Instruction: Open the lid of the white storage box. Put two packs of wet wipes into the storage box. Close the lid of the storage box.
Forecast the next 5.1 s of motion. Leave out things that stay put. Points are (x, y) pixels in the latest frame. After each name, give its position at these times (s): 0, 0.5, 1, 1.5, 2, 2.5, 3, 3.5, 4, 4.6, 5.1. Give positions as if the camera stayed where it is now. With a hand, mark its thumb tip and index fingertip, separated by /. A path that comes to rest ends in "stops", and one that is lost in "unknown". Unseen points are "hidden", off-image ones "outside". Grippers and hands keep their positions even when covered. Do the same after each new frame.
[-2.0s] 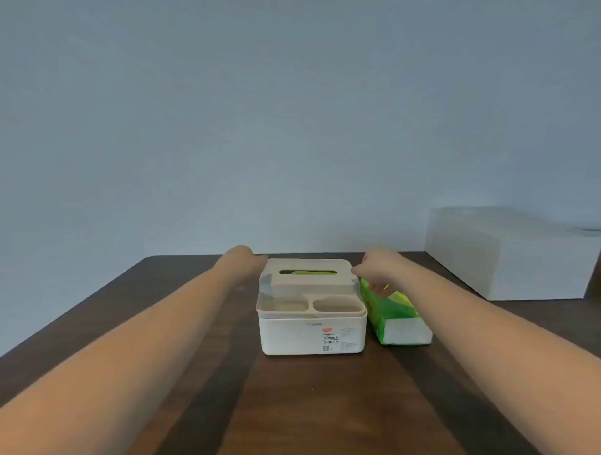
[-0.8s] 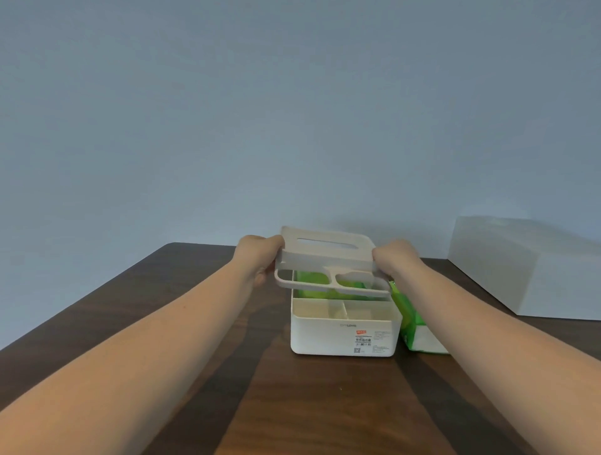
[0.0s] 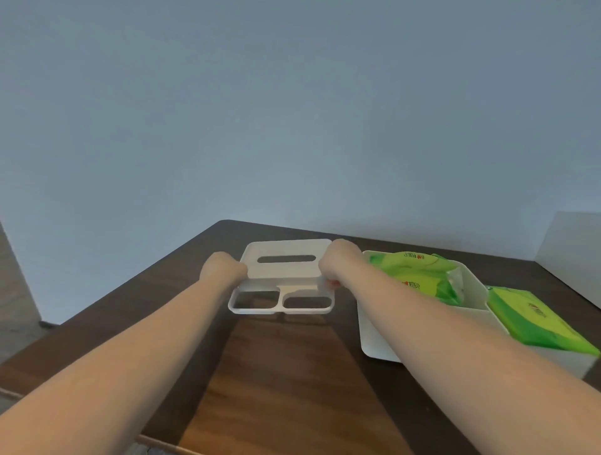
white slotted box lid: (284, 277) (275, 290) (285, 288) stops
crumpled green wipes pack: (417, 276) (417, 276) (417, 276) (417, 276) (419, 279) (410, 230) (362, 230) (356, 255) (353, 257) (351, 259) (349, 260)
full green wipes pack: (540, 328) (540, 328) (540, 328) (540, 328) (531, 336) (526, 323) (475, 239) (435, 268) (430, 280) stops
left hand: (232, 276)/(237, 278) (230, 278)/(233, 282) (260, 263)/(271, 261) (393, 259)/(374, 241) (401, 280)/(382, 241) (375, 229)/(372, 237) (338, 216)/(342, 212) (341, 238)/(347, 239) (341, 239)/(340, 235) (270, 256)/(258, 250) (255, 271)/(248, 264)
right hand: (333, 281)/(338, 280) (320, 297)/(327, 295) (334, 265)/(334, 269) (480, 267)/(478, 259) (485, 324)/(505, 291) (495, 304)/(510, 279) (444, 238)/(454, 191) (418, 287)/(388, 238) (404, 276)/(389, 255) (317, 253)/(315, 249) (315, 284)/(318, 283)

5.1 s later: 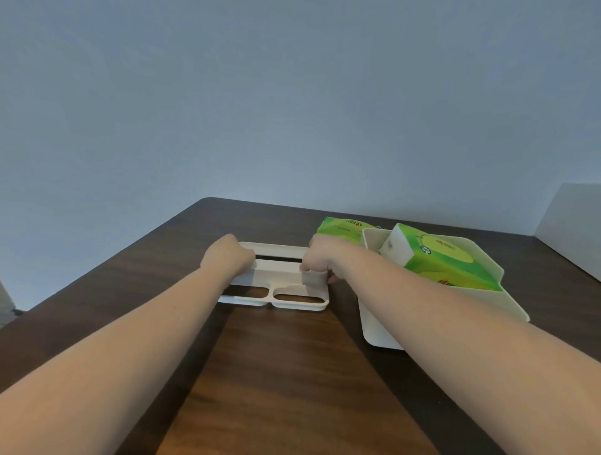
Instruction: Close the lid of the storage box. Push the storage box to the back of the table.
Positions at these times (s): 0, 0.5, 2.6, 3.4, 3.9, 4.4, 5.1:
white slotted box lid: (276, 276) (316, 236) (438, 271) (455, 277) (456, 274) (528, 261) (554, 224)
white storage box: (437, 300) (437, 300) (437, 300) (433, 318) (432, 315) (500, 304) (535, 256)
full green wipes pack: (441, 261) (441, 261) (441, 261) (449, 260) (449, 257) (521, 247) (550, 215)
left hand: (242, 253)/(235, 246) (271, 212)/(263, 220) (371, 239)/(385, 237) (383, 283)/(384, 312) (374, 283)/(378, 303) (443, 268)/(450, 287) (487, 230)/(491, 237)
right hand: (309, 267)/(313, 265) (361, 209)/(369, 205) (464, 242)/(465, 250) (505, 313)/(491, 319) (508, 322)/(503, 320) (576, 299)/(574, 301) (595, 254)/(595, 255)

